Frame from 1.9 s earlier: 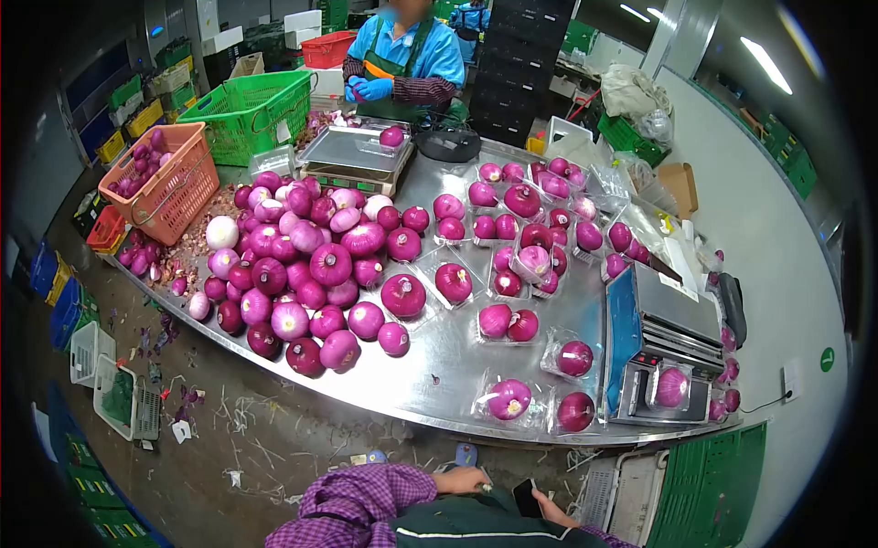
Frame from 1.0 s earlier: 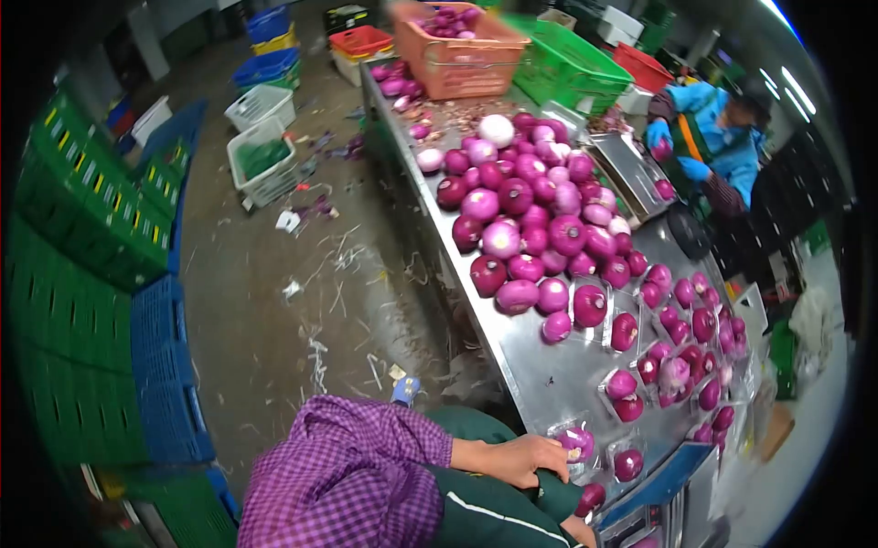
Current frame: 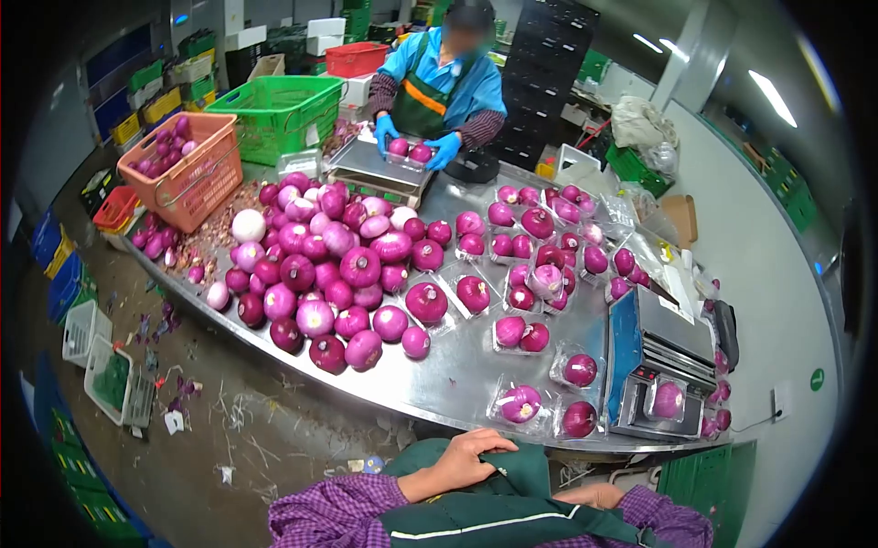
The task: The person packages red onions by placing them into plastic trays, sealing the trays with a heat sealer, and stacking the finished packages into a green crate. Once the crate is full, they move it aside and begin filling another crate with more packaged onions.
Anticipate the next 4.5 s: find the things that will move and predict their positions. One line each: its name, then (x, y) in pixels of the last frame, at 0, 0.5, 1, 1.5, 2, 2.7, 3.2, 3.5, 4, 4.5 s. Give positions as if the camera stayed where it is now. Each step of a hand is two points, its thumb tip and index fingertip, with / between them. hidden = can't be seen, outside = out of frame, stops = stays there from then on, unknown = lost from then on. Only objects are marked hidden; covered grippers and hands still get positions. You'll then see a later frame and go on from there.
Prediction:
clear tray with one large light purple onion: (667, 399) (667, 399) (667, 399) (667, 399) (667, 399) (667, 399) (681, 405) (699, 408) (687, 424) (653, 424)
left hand: (494, 461)/(514, 447) (468, 491)/(489, 478) (513, 519)/(530, 508) (603, 547)/(618, 538) (631, 542)/(641, 536) (679, 420)/(682, 407) (677, 398)/(666, 383) (691, 401)/(673, 392) (676, 427)/(662, 424) (627, 434)/(611, 430)
right hand: (561, 507)/(547, 502) (529, 547)/(520, 544) outside outside outside (685, 473)/(681, 471) (684, 418)/(680, 410) (703, 420)/(700, 410) (693, 424)/(686, 415) (668, 433)/(659, 420)

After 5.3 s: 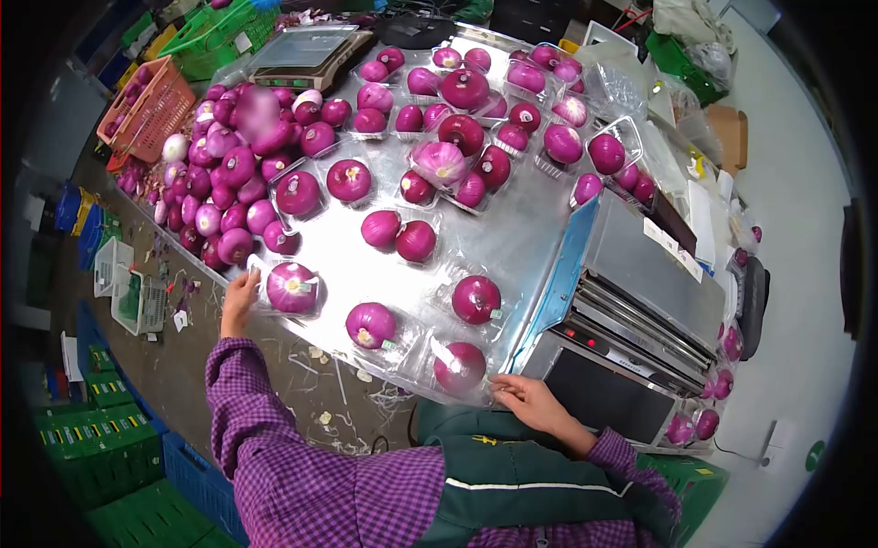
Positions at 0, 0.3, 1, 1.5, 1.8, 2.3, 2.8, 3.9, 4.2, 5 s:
left hand: (256, 272)/(259, 275) (305, 251)/(297, 239) (365, 271)/(363, 262) (378, 303)/(364, 284) (493, 315)/(493, 294) (601, 411)/(607, 390) (628, 495)/(632, 484) (571, 546)/(576, 540) outside/(571, 547) outside/(553, 547)
right hand: (500, 395)/(493, 380) (520, 354)/(512, 338) (487, 375)/(479, 363) (502, 408)/(495, 393) (546, 431)/(540, 411) (590, 473)/(587, 455) (593, 515)/(596, 506) outside outside outside

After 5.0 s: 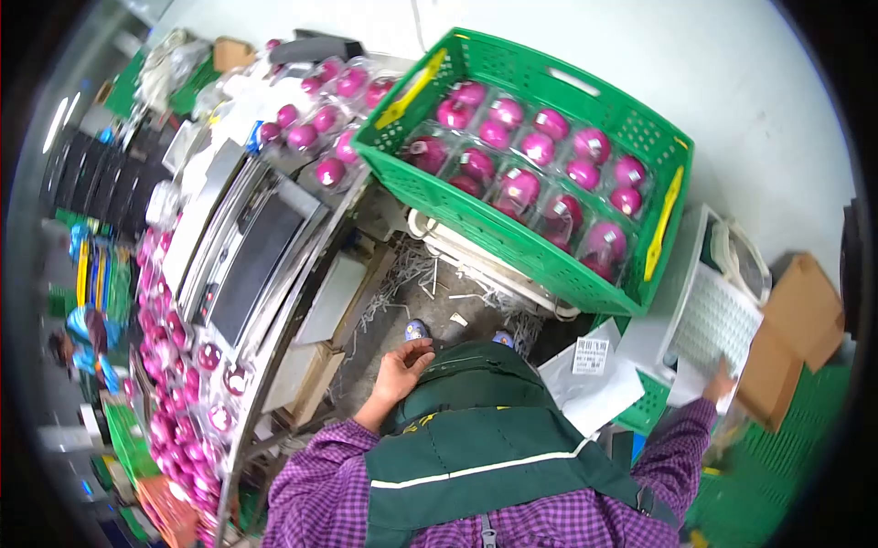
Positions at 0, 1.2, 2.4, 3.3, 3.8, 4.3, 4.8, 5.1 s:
clear tray with one large light purple onion: (215, 451) (215, 451) (216, 453) (189, 471) (206, 369) (324, 130) (461, 71) (462, 80)
clear tray with one dark red onion: (236, 379) (236, 379) (234, 381) (214, 373) (279, 383) (452, 247) (524, 120) (505, 99)
left hand: (429, 356)/(428, 342) (412, 364)/(408, 350) (206, 470)/(211, 467) (194, 493)/(196, 485) (192, 412)/(196, 387) (304, 171)/(329, 162) (460, 80)/(462, 84) (462, 87)/(461, 93)
right hand: (723, 353)/(735, 366) (753, 256)/(767, 255) (230, 386)/(242, 371) (185, 356)/(189, 351) (257, 350)/(256, 357) (493, 212)/(475, 207) (555, 108)/(545, 109) (535, 91)/(530, 97)

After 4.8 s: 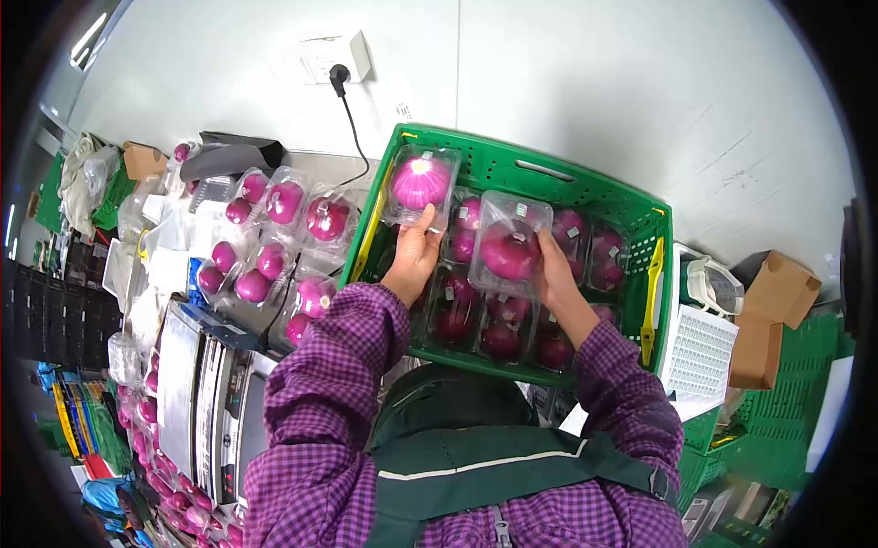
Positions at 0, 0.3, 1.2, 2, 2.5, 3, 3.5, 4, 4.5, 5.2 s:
clear tray with one dark red onion: (510, 247) (476, 208) hidden hidden hidden (474, 219) stops
clear tray with one light purple onion: outside outside outside outside outside outside (230, 490) (469, 323) (558, 301) (565, 252)
clear tray with one dark red onion: (245, 515) (245, 515) (245, 515) (245, 515) (232, 523) (216, 503) (535, 277) (527, 222) stops
left hand: (427, 207)/(426, 206) (425, 207)/(423, 208) (297, 438)/(293, 426) outside outside outside/(261, 543) (239, 509)/(243, 486) (409, 290)/(432, 294) (530, 249)/(541, 266) (521, 232)/(547, 246)
right hand: (543, 229)/(528, 225) (509, 197)/(499, 197) (399, 253)/(390, 238) (249, 508)/(268, 500) (233, 522)/(241, 517) (191, 478)/(202, 475) (569, 233)/(551, 240) (553, 182)/(547, 198) (552, 192)/(550, 206) (586, 269)/(602, 248)

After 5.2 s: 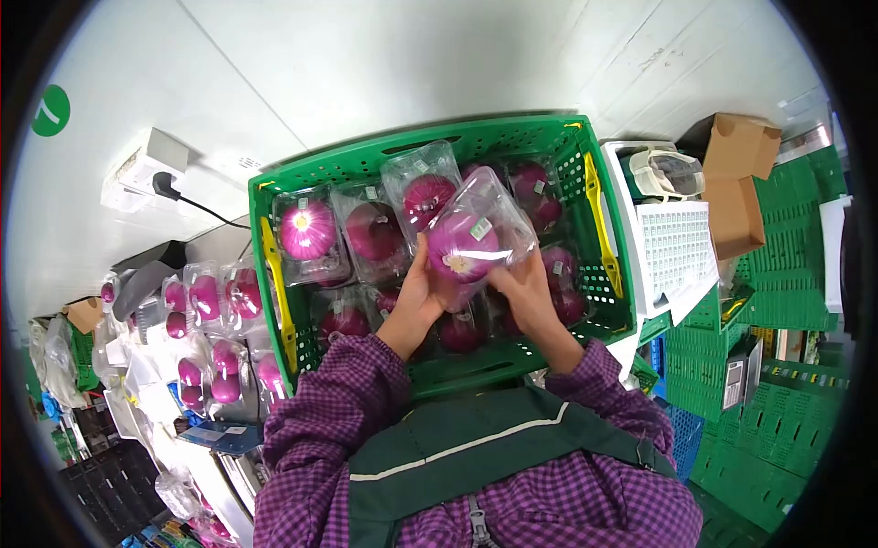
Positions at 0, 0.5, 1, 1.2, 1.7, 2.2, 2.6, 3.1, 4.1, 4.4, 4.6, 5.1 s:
clear tray with one light purple onion: (473, 240) (510, 192) (497, 195) (497, 194) (496, 190) (483, 218) (489, 213) (497, 207) (497, 207) (497, 207) hidden hidden
clear tray with two purple onions: (272, 379) (272, 379) (272, 379) (272, 379) (272, 379) (272, 379) (278, 388) (213, 423) (561, 186) hidden hidden hidden
left hand: (419, 233)/(456, 230) (412, 238)/(441, 244) (371, 258)/(372, 259) (371, 261)/(370, 259) (368, 259)/(366, 258) (260, 406)/(249, 401) (271, 403)/(277, 414) (228, 456)/(225, 431) (489, 333)/(491, 307) (371, 380)/(350, 363) (330, 411)/(295, 411) (378, 419)/(315, 414)
right hand: (503, 255)/(517, 212) (540, 153)/(527, 153) (514, 153)/(505, 159) (516, 154)/(506, 161) (508, 157)/(502, 164) (417, 183)/(411, 170) (253, 370)/(257, 345) (201, 423)/(172, 396) (573, 219)/(567, 200) (472, 249)/(468, 233) (430, 279)/(426, 270) (407, 343)/(411, 355)

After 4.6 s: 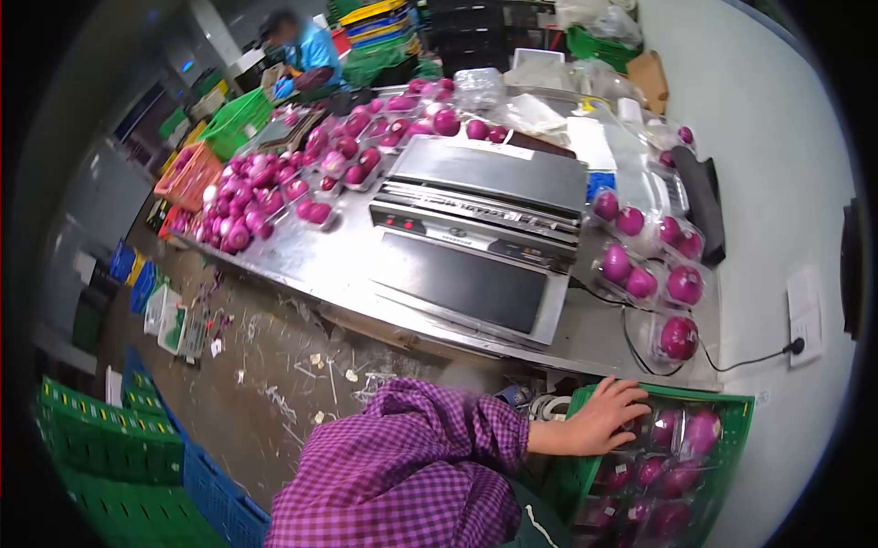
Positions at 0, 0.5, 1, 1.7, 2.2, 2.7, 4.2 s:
left hand: (627, 439)/(646, 410) (585, 462)/(626, 416) stops
right hand: (651, 531)/(654, 527) (636, 515)/(624, 512) (620, 490)/(612, 479) (620, 481)/(615, 477) stops

